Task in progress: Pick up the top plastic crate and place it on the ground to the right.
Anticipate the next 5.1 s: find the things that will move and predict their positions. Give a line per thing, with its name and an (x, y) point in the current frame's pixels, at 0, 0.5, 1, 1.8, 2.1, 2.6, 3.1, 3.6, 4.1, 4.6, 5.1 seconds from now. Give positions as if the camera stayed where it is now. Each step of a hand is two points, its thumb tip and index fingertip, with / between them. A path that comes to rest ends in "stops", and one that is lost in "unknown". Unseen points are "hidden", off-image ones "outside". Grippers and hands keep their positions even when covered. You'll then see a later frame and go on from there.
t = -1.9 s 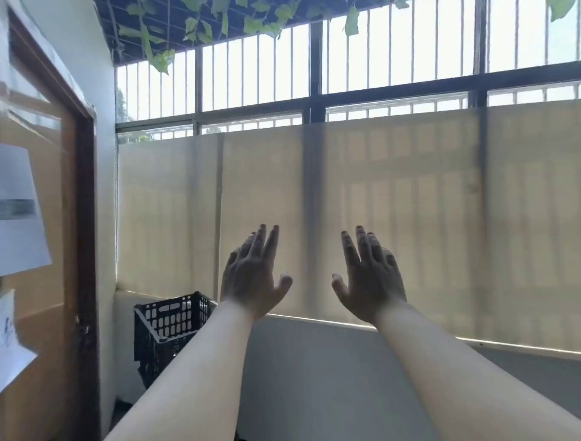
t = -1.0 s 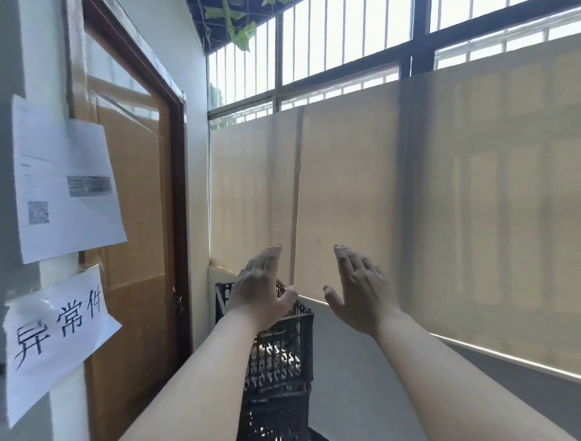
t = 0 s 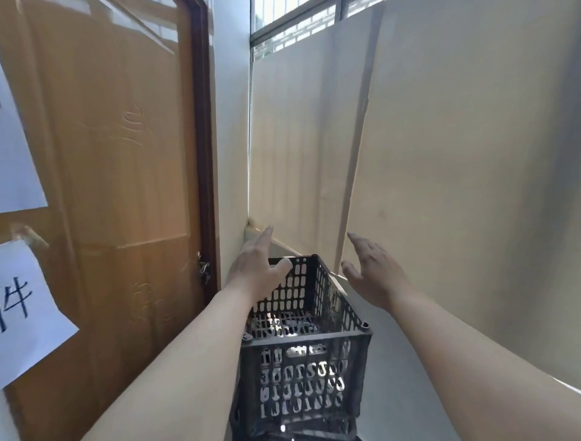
black plastic crate with corner sockets: (300, 346) (300, 346) (300, 346) (287, 331) (288, 324) (291, 312) (311, 313) (385, 376) outside outside outside
left hand: (285, 259)/(271, 224) (263, 255)/(255, 241) (250, 266)/(244, 263) (235, 286)/(251, 280) (243, 279)/(257, 275) (236, 264)/(252, 262) (255, 251)/(272, 256) (311, 289)/(331, 295) (389, 334)/(414, 343) (487, 413)/(521, 428) outside
right hand: (343, 260)/(351, 231) (327, 262)/(333, 243) (339, 257)/(337, 255) (337, 274)/(332, 275) (337, 273)/(331, 274) (345, 268)/(337, 261) (380, 274)/(361, 274) (493, 329)/(467, 320) outside outside outside

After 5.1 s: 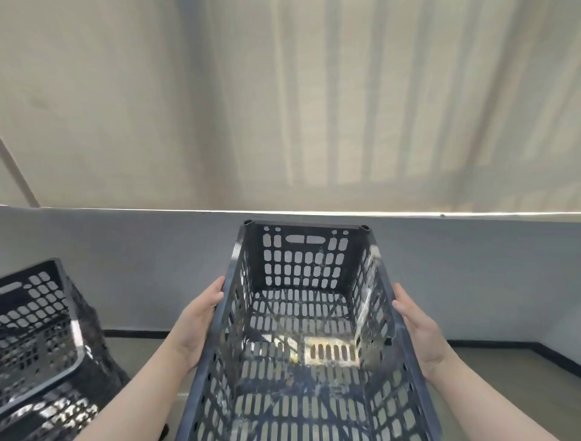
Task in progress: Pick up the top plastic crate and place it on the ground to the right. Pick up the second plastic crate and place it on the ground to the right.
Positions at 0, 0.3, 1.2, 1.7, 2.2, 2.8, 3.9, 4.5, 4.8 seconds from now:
black plastic crate with corner sockets: (307, 338) (334, 317) (301, 394) (299, 404) (299, 393) (298, 386) (286, 326) stops
left hand: (228, 292)/(245, 283) (258, 307)/(267, 294) (266, 375)/(271, 366) (266, 393)/(271, 373) (266, 378)/(268, 359) (267, 367)/(262, 351) (256, 315)/(256, 302) (207, 220)/(207, 204) (175, 210)/(174, 193)
right hand: (391, 300)/(392, 284) (385, 309)/(386, 291) (337, 379)/(342, 363) (334, 390)/(335, 371) (336, 381)/(337, 361) (333, 370)/(335, 353) (317, 307)/(313, 295) (297, 202)/(293, 186) (276, 188)/(269, 173)

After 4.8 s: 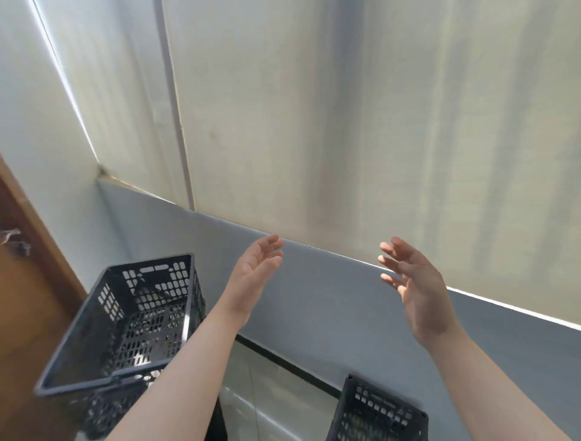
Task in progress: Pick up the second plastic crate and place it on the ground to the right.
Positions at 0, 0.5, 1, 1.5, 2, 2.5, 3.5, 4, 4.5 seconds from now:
black plastic crate with cracked rounded rim: (132, 329) (132, 329) (132, 329) (132, 329) (132, 329) (132, 329) (120, 307) (114, 284) (156, 287)
left hand: (278, 261)/(281, 239) (86, 262)/(98, 240) outside (17, 250)/(31, 241) (53, 267)/(66, 263) (61, 310)/(68, 308) (65, 301)/(82, 298) (59, 270)/(75, 269) (107, 264)/(119, 266)
right hand: (394, 262)/(388, 239) (240, 247)/(231, 223) (97, 248)/(94, 227) (148, 239)/(139, 225) (177, 267)/(174, 255) (189, 295)/(194, 286) (171, 277)/(178, 277) (174, 261)/(166, 253) (215, 269)/(215, 260)

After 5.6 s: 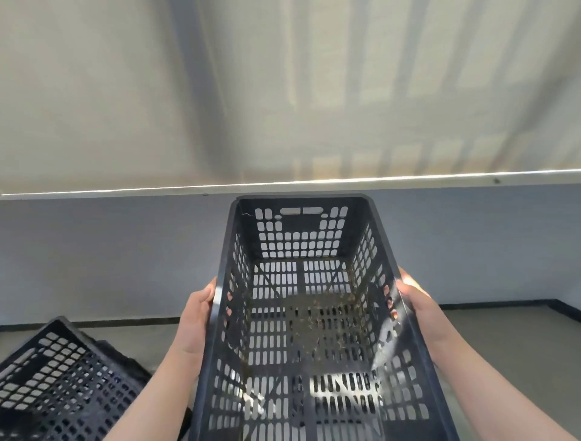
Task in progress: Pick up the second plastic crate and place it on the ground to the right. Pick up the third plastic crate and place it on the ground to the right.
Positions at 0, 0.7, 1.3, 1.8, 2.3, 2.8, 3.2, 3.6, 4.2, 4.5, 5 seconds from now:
black plastic crate with cracked rounded rim: (313, 326) (327, 299) (341, 299) (335, 309) (335, 311) (337, 313) (337, 312) (339, 310) (359, 282) stops
left hand: (210, 287)/(236, 286) (252, 270)/(272, 280) (286, 288)/(294, 291) (284, 306)/(293, 303) (286, 311)/(294, 307) (288, 312)/(295, 311) (291, 316)/(294, 309) (289, 318)/(279, 304) (305, 273)/(299, 253) (291, 230)/(287, 209) (264, 218)/(250, 194)
right hand: (393, 279)/(383, 267) (387, 281)/(389, 262) (385, 299)/(384, 284) (376, 313)/(373, 297) (375, 315)/(372, 299) (376, 319)/(373, 304) (377, 319)/(374, 304) (379, 315)/(383, 301) (388, 266)/(388, 247) (389, 227)/(390, 203) (361, 203)/(353, 175)

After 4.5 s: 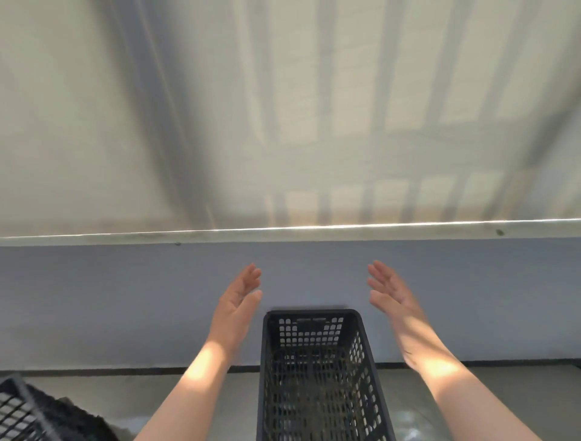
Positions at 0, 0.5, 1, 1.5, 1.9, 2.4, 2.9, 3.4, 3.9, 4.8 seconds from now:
black plastic crate with rounded rim: (23, 414) (23, 414) (23, 414) (23, 414) (23, 414) (23, 414) (23, 414) (23, 414) outside outside
left hand: (255, 297)/(253, 270) (208, 295)/(195, 264) outside unknown
right hand: (371, 295)/(372, 266) (332, 272)/(324, 237) (92, 357)/(76, 315) outside outside outside outside (42, 413)/(34, 399) (39, 434)/(38, 416) outside

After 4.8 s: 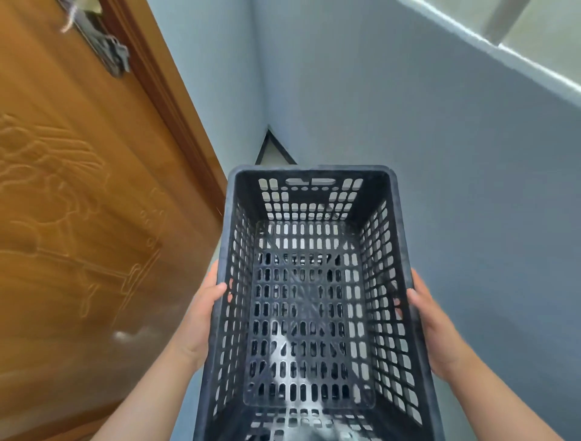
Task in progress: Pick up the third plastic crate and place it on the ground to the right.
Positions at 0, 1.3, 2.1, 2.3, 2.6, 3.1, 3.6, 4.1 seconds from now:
black plastic crate with rounded rim: (310, 309) outside hidden hidden hidden hidden hidden hidden

